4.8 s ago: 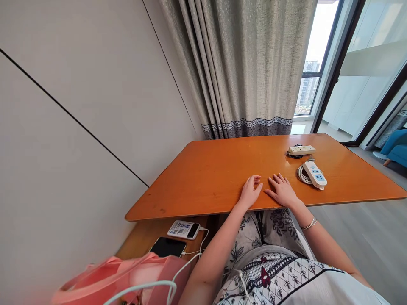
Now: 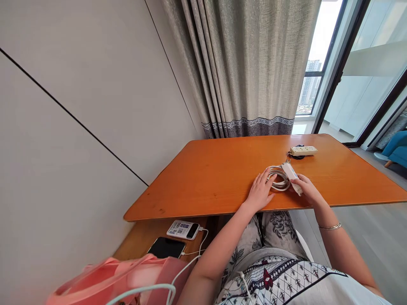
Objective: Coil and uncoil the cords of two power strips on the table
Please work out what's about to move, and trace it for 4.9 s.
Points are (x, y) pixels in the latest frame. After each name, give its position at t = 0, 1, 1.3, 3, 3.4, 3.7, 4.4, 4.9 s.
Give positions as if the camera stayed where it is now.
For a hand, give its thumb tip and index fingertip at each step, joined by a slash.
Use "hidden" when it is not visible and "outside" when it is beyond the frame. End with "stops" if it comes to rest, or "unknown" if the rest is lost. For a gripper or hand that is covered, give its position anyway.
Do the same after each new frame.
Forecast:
white power strip with blue sockets and white cord: (291, 177) (294, 179) (291, 183) (337, 172) (340, 171) (341, 166) (345, 164) (345, 162)
left hand: (273, 193)/(276, 176) (231, 163)/(233, 171) (219, 162)/(223, 171) (189, 156)/(179, 151) (206, 164)/(197, 157) (207, 164)/(193, 156) (238, 161)/(238, 158) (235, 168)/(237, 171)
right hand: (290, 179)/(288, 177) (298, 178)/(287, 176) (294, 181)/(283, 179) (335, 179)/(339, 170) (344, 174)/(339, 166) (343, 164)/(340, 163) (328, 166)/(329, 160) (325, 166)/(327, 162)

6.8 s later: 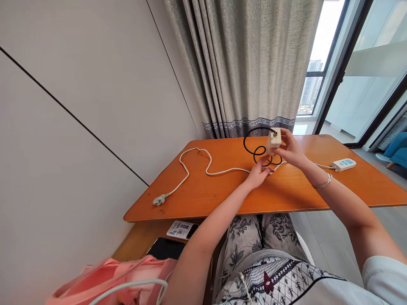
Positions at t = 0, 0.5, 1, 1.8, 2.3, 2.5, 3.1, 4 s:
white power strip with blue sockets and white cord: (344, 164) (344, 164) (344, 164) (344, 164) (344, 164) (344, 164) (346, 163) (292, 172)
cream power strip with black cord: (274, 140) (308, 145) (346, 163) (357, 172) (366, 172) (363, 173) (364, 173) (300, 179)
left hand: (271, 168)/(269, 154) (235, 147)/(225, 132) (206, 140)/(207, 132) (202, 161)/(207, 158) (215, 165)/(211, 170) (233, 169)/(235, 167) (234, 175)/(236, 164) (258, 158)/(261, 148)
right hand: (270, 149)/(274, 130) (304, 156)/(312, 135) (341, 168)/(344, 155) (362, 176)/(346, 171) (333, 172)/(328, 163) (290, 171)/(286, 165) (262, 170)/(262, 170) (239, 70)/(245, 89)

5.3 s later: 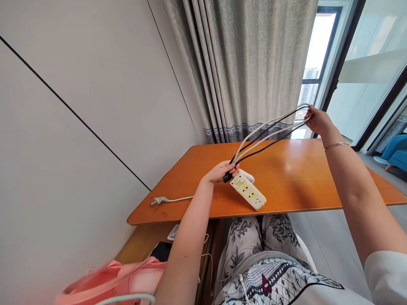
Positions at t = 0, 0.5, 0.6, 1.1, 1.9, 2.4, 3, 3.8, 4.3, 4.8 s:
white power strip with blue sockets and white cord: (245, 176) (246, 170) (247, 170) (248, 170) (250, 172) (250, 172) (250, 173) (262, 176) (264, 177) (266, 180)
cream power strip with black cord: (249, 191) (249, 180) (249, 180) (250, 181) (253, 182) (252, 182) (251, 181) (265, 186) (273, 192) (275, 194)
left hand: (237, 164)/(237, 170) (230, 146)/(232, 158) (229, 145)/(231, 156) (227, 151)/(231, 156) (234, 147)/(237, 158) (233, 148)/(236, 158) (230, 147)/(235, 157) (247, 145)/(257, 162) (267, 165)/(267, 166) (266, 169)/(265, 168)
right hand: (306, 103)/(310, 110) (299, 158)/(300, 159) (300, 165)/(298, 166) (305, 162)/(302, 167) (303, 165)/(302, 163) (303, 184)/(297, 180) (305, 180)/(301, 181) (271, 183)/(271, 183) (261, 129)/(266, 131) (263, 149)/(264, 148)

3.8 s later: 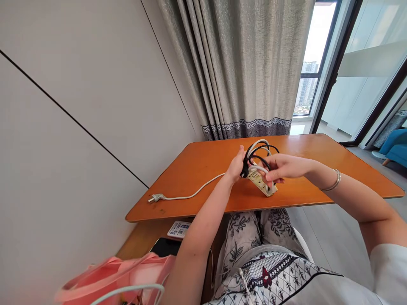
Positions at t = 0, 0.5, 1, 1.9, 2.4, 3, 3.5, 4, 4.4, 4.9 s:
white power strip with blue sockets and white cord: (259, 172) (262, 173) (264, 176) (258, 175) (260, 174) (260, 173) (262, 171) (257, 173) (249, 178) (249, 178)
cream power strip with black cord: (263, 182) (270, 188) (273, 190) (269, 188) (268, 192) (267, 190) (274, 189) (269, 178) stops
left hand: (243, 142)/(253, 158) (263, 161)/(264, 162) (263, 165)/(262, 164) (254, 161)/(248, 154) (258, 163)/(261, 163) (263, 163)/(259, 165) (263, 160)/(259, 165) (263, 159)/(256, 164) (260, 145)/(260, 154) (263, 140)/(263, 149)
right hand: (266, 180)/(267, 179) (257, 124)/(262, 127) (260, 145)/(262, 144) (262, 158)/(262, 161) (265, 159)/(263, 159) (265, 157)/(262, 157) (265, 160)/(260, 154) (260, 158)/(256, 148) (255, 179)/(253, 146) (248, 168)/(253, 146)

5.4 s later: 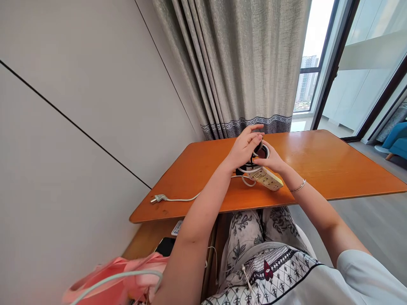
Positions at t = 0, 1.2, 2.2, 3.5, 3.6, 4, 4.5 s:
white power strip with blue sockets and white cord: (251, 175) (269, 173) (263, 170) (187, 167) (187, 167) (179, 174) (179, 172)
cream power strip with black cord: (266, 178) (262, 180) (255, 175) (194, 171) (194, 171) (189, 177) (187, 178)
left hand: (263, 135)/(264, 145) (217, 186)/(216, 184) (258, 181)/(246, 147) (196, 180)/(177, 166) (197, 180)/(176, 164) (209, 175)/(187, 158) (251, 166)/(247, 157)
right hand: (252, 161)/(251, 144) (266, 149)/(264, 139) (265, 137)/(268, 134) (259, 159)/(260, 160) stops

